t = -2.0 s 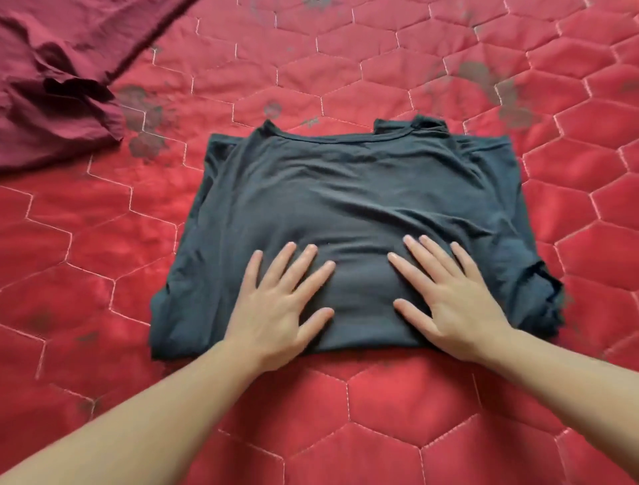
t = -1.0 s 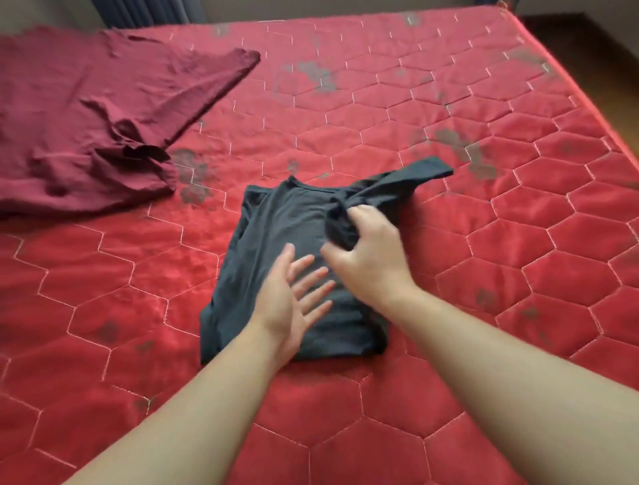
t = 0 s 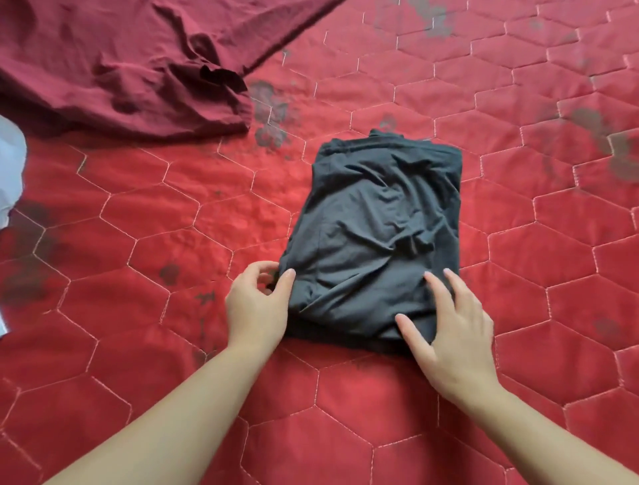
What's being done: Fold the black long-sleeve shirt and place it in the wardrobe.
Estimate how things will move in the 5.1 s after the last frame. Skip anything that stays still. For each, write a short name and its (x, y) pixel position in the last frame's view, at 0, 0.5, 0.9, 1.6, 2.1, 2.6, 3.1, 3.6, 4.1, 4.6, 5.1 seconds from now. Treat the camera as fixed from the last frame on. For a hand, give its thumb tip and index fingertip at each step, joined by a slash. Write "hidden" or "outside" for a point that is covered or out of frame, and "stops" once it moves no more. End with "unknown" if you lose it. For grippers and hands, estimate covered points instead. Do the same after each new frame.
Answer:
black long-sleeve shirt: (374, 242) (376, 244) (380, 244) (381, 243) outside outside (452, 320) (462, 228) (443, 233) (437, 269) (437, 316)
left hand: (292, 269)/(282, 267) (303, 280)/(277, 275) (297, 277)/(292, 297) (321, 304)/(306, 313) outside outside (379, 397)/(353, 369) (383, 169)/(382, 185) (388, 209)/(375, 238) (393, 225)/(361, 256) (375, 273)/(349, 299)
right hand: (397, 316)/(424, 277) (420, 308)/(426, 317) (420, 333)/(419, 325) (449, 337)/(430, 299) outside outside (587, 447)/(555, 435) (567, 192)/(555, 199) (499, 231)/(501, 255) (492, 242)/(487, 269) (504, 296)/(502, 318)

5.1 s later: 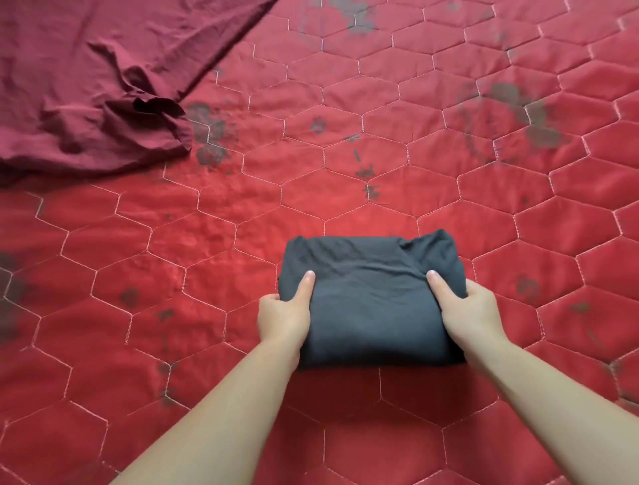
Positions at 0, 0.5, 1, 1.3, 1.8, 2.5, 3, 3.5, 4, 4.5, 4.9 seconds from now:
black long-sleeve shirt: (371, 300) (367, 328) hidden hidden hidden hidden hidden hidden hidden hidden hidden
left hand: (309, 269)/(295, 296) (281, 307)/(297, 315) unknown
right hand: (429, 272)/(430, 293) (452, 273)/(443, 298) unknown

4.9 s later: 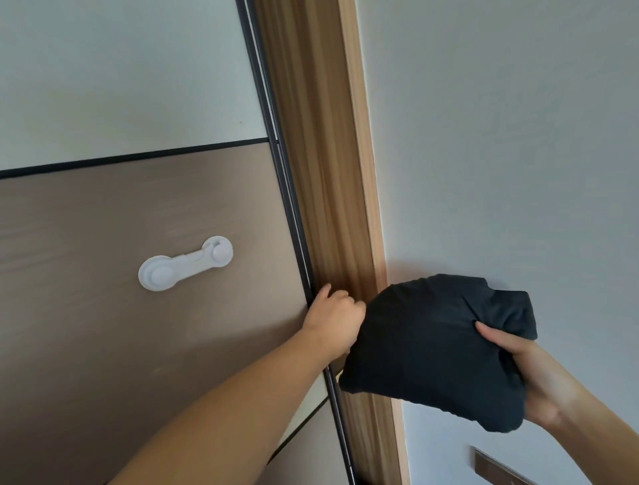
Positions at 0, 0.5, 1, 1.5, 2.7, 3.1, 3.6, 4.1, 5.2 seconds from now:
black long-sleeve shirt: (439, 348) (452, 361) (429, 378) (371, 428) outside outside (175, 439) (142, 400) (136, 412)
sliding wardrobe door: (145, 280) (158, 285) (116, 309) outside hidden hidden hidden hidden hidden
left hand: (353, 318)/(358, 309) (331, 332)/(327, 316) (309, 370)/(301, 345) (240, 446)/(202, 415) outside outside (109, 440)/(119, 456) (77, 411)/(94, 420) (137, 381)/(137, 353)
right hand: (472, 330)/(452, 332) (484, 342)/(461, 343) (461, 361)/(440, 360) (402, 408)/(384, 400) outside outside (192, 397)/(204, 411) (169, 360)/(172, 369) (202, 349)/(212, 327)

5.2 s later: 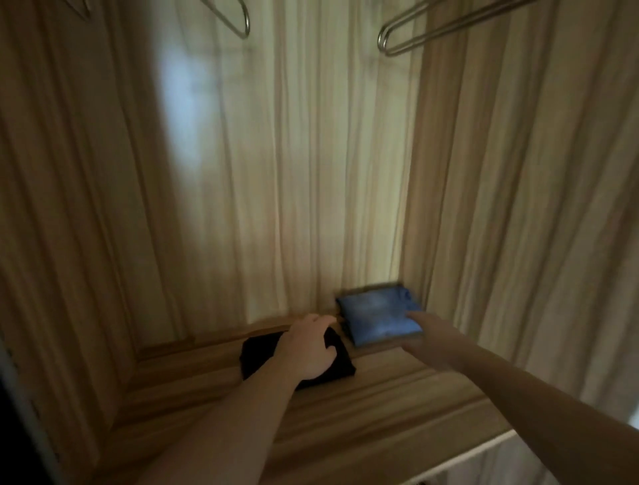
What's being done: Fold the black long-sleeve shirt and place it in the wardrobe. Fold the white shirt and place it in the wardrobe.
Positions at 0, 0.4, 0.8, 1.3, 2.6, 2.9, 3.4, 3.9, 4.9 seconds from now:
left hand: (335, 342)/(334, 313) (362, 456)/(374, 406) outside unknown
right hand: (400, 336)/(405, 315) outside/(495, 441) unknown

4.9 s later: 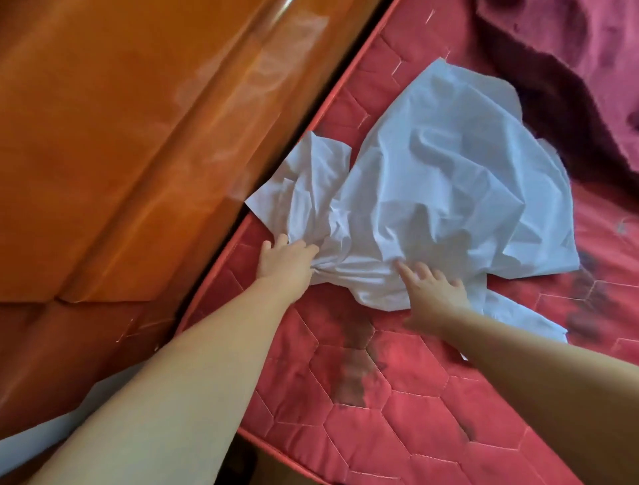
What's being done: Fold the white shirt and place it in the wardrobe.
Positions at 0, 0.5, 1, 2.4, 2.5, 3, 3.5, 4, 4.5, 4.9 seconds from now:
white button-up shirt: (439, 195) (434, 203) (496, 300) hidden hidden hidden hidden hidden hidden hidden
left hand: (312, 263)/(314, 253) (327, 310)/(329, 264) (431, 299)/(437, 327) unknown
right hand: (392, 318)/(396, 265) (397, 293)/(391, 290) outside unknown

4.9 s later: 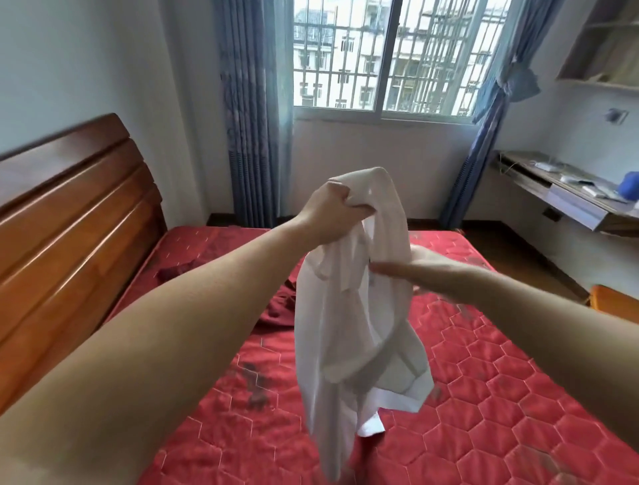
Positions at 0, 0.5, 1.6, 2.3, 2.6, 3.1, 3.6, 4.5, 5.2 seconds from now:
white button-up shirt: (354, 320) (361, 311) (462, 394) (394, 386) (395, 397) (405, 407) (412, 414) (420, 415) (429, 420)
left hand: (372, 208)/(359, 218) (399, 236)/(372, 235) (425, 325)/(404, 304) (378, 418)/(368, 393) (368, 422)/(355, 399) outside/(391, 468) outside outside outside
right hand: (367, 270)/(363, 261) (494, 228)/(488, 239) (544, 331)/(528, 322) (412, 407)/(414, 388) (434, 417)/(433, 398) outside/(449, 466) outside outside outside

